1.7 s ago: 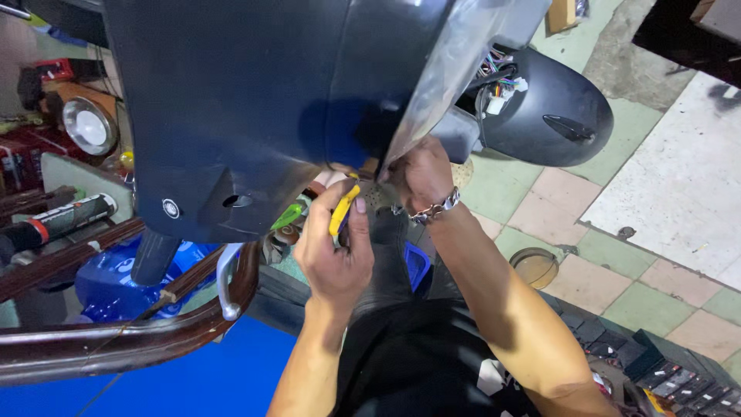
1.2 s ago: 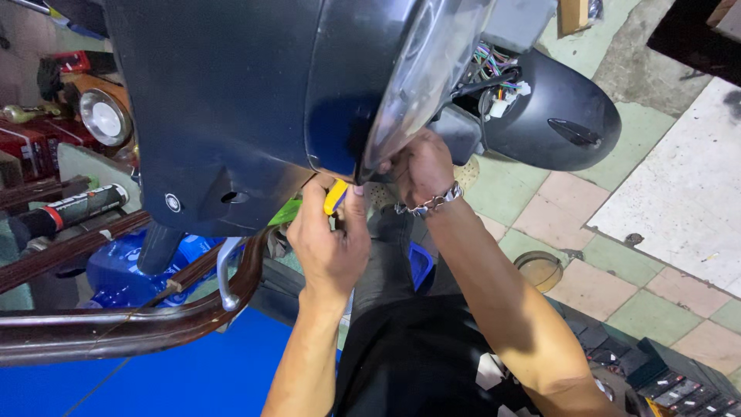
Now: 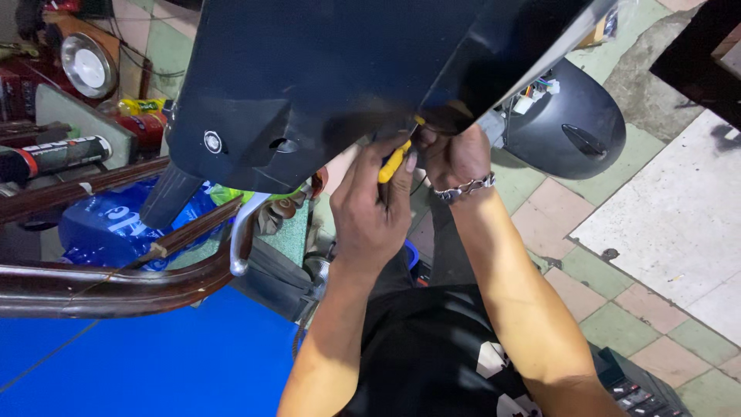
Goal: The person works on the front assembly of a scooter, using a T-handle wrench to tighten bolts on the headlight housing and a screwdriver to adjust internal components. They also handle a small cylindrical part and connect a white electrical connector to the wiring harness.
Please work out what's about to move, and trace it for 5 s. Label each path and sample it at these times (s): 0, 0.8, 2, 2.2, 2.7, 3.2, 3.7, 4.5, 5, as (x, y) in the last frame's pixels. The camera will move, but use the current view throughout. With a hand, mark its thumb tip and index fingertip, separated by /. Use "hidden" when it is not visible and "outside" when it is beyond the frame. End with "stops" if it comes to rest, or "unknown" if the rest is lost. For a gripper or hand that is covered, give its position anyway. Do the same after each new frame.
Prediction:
yellow-handled screwdriver: (397, 159) (408, 196) (437, 186) (443, 179) (444, 178) (445, 178) (445, 175) (434, 161) (428, 166)
left hand: (413, 152)/(402, 138) (398, 219)/(388, 200) (400, 216)/(396, 191) (413, 198)/(418, 190) (413, 197)/(419, 188) (413, 200)/(418, 191) (416, 195)/(420, 185) (411, 198)/(417, 193) (407, 200)/(411, 195)
right hand: (443, 108)/(439, 111) (427, 123)/(419, 127) (435, 117)/(428, 126) (435, 117)/(429, 123) (435, 115)/(429, 125) (438, 119)/(430, 126) (438, 114)/(430, 123) (427, 121)/(417, 129) (424, 127)/(414, 135)

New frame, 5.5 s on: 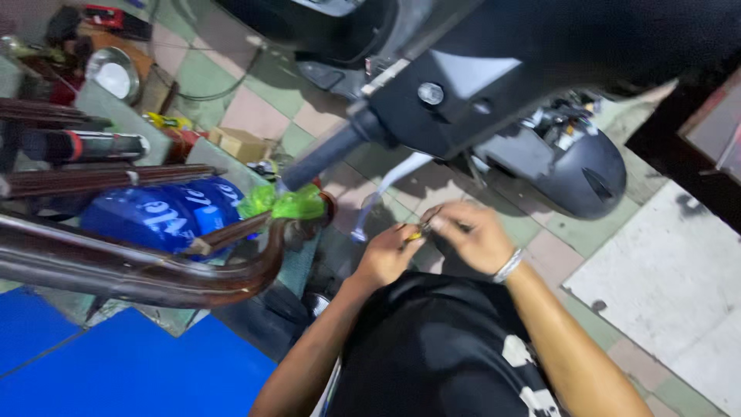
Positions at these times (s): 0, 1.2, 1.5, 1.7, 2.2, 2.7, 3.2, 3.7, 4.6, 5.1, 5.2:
yellow-handled screwdriver: (419, 233) hidden hidden hidden hidden hidden (440, 141) (440, 141) hidden hidden hidden
left hand: (421, 241)/(419, 232) (431, 101)/(431, 92) (467, 134)/(479, 122) (467, 131)/(480, 127) (437, 148)/(448, 149) (459, 133)/(467, 138) (397, 140)/(395, 148) (408, 152)/(408, 154) (498, 233)/(500, 238) (587, 241)/(586, 245) (580, 243)/(580, 247)
right hand: (436, 221)/(431, 220) (431, 182)/(437, 179) (477, 182)/(485, 177) (490, 164)/(499, 156) (491, 142)/(498, 133) (487, 157)/(498, 148) (411, 215)/(424, 212) (367, 196)/(373, 193) (527, 255)/(530, 248) (641, 221)/(656, 228) (649, 199)/(673, 201)

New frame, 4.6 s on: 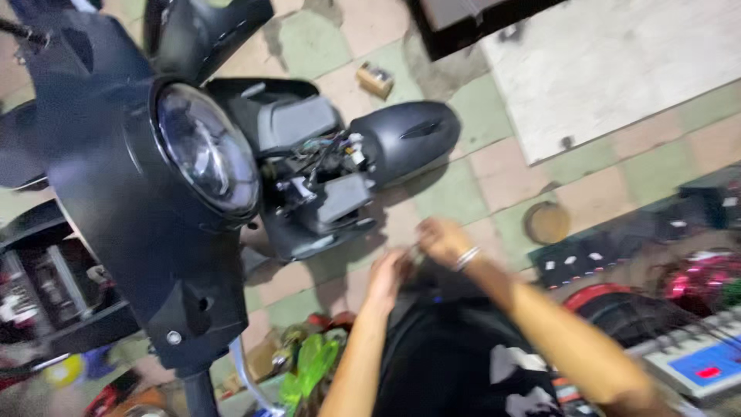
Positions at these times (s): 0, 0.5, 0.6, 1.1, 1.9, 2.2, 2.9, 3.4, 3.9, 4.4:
metal T-handle wrench: hidden (461, 29) (461, 29) (444, 32) (347, 276) (335, 282) (329, 278) (337, 270) (340, 255) (345, 258)
left hand: (391, 252)/(399, 250) (452, 174)/(457, 174) (454, 177)/(459, 176) (446, 169)/(442, 167) (349, 264)/(356, 264) (336, 268)/(343, 271) (334, 264)/(337, 263) (343, 261)/(344, 265) (353, 258)/(353, 266) (356, 252)/(352, 253)
right hand: (423, 239)/(423, 230) (481, 101)/(494, 92) (471, 80)/(483, 64) (459, 68)/(461, 74) (386, 307)/(379, 316) (369, 312)/(356, 316) (366, 304)/(355, 314) (361, 310)/(367, 298) (367, 289)/(363, 291) (373, 296)/(368, 299)

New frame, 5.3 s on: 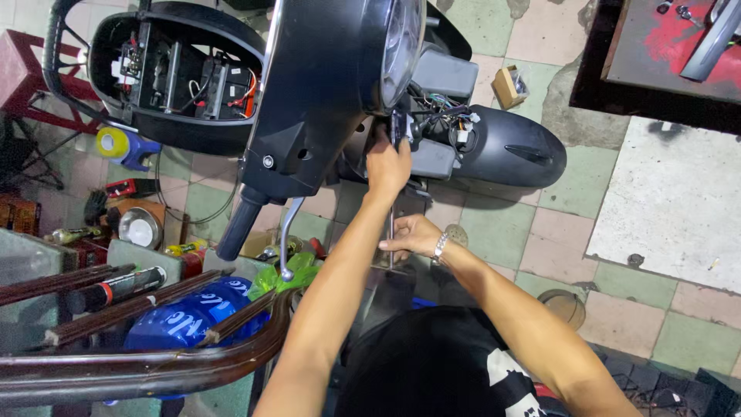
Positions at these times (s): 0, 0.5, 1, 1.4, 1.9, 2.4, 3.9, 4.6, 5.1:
metal T-handle wrench: (391, 208) (396, 209) (410, 224) (401, 205) (402, 202) (401, 200) (401, 200) (407, 197) (408, 197)
left hand: (401, 142)/(382, 128) (399, 115)/(392, 119) (412, 165)/(408, 166) (402, 214)/(405, 218) (405, 209)/(406, 214) (405, 209)/(404, 215) (409, 206)/(396, 205) (414, 208)/(403, 208) (418, 208)/(411, 214)
right hand: (384, 244)/(386, 241) (391, 230)/(384, 232) (408, 265)/(405, 269) (398, 233)/(394, 238) (398, 227)/(395, 227) (399, 226)/(395, 225) (398, 232)/(402, 237) (397, 240)/(411, 240) (400, 236)/(404, 237)

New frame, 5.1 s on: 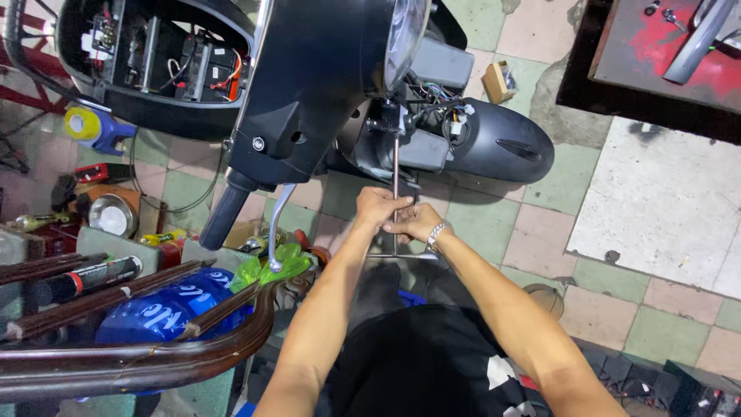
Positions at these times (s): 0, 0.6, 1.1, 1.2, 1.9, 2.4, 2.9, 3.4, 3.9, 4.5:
metal T-handle wrench: (396, 188) (398, 198) (403, 191) (406, 191) (413, 186) (423, 180) (439, 185) (479, 203) (383, 254) (346, 107)
silver ignition lock cylinder with black lead: (391, 118) (391, 118) (393, 124) (395, 123) (390, 128) (383, 132) (377, 139) (410, 192) (277, 258) (305, 189)
left hand: (407, 199)/(399, 205) (400, 129)/(403, 141) (382, 116)/(387, 124) (383, 117)/(388, 125) (374, 127)/(380, 126) (365, 127)/(373, 125) (356, 138)/(372, 123) (391, 181)/(417, 181) (261, 256)/(270, 249) (298, 179)/(310, 185)
right hand: (388, 227)/(392, 228) (392, 232)/(400, 230) (399, 221)/(402, 221) (399, 222)/(408, 222) (411, 218)/(433, 220) (425, 216)/(436, 219) (447, 213)/(455, 225) (478, 238)/(481, 251) (401, 269)/(404, 270) (355, 143)/(359, 131)

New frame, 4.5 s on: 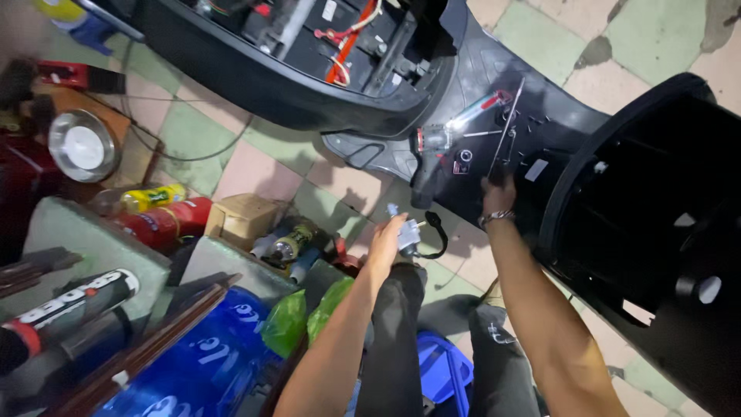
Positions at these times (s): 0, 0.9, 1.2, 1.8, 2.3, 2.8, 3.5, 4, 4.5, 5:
metal T-handle wrench: (506, 130) (520, 142) hidden hidden hidden hidden hidden hidden hidden hidden
silver ignition lock cylinder with black lead: (405, 233) (481, 268) (498, 380) outside hidden hidden outside outside outside outside
thin black cable with metal end: hidden hidden hidden outside outside outside outside outside (528, 318) outside
left hand: (401, 216)/(410, 224) (467, 182)/(466, 182) (454, 343)/(469, 351) outside outside outside outside outside outside outside/(504, 412)
right hand: (484, 178)/(497, 162) (468, 294)/(492, 259) (499, 416)/(509, 353) outside unknown

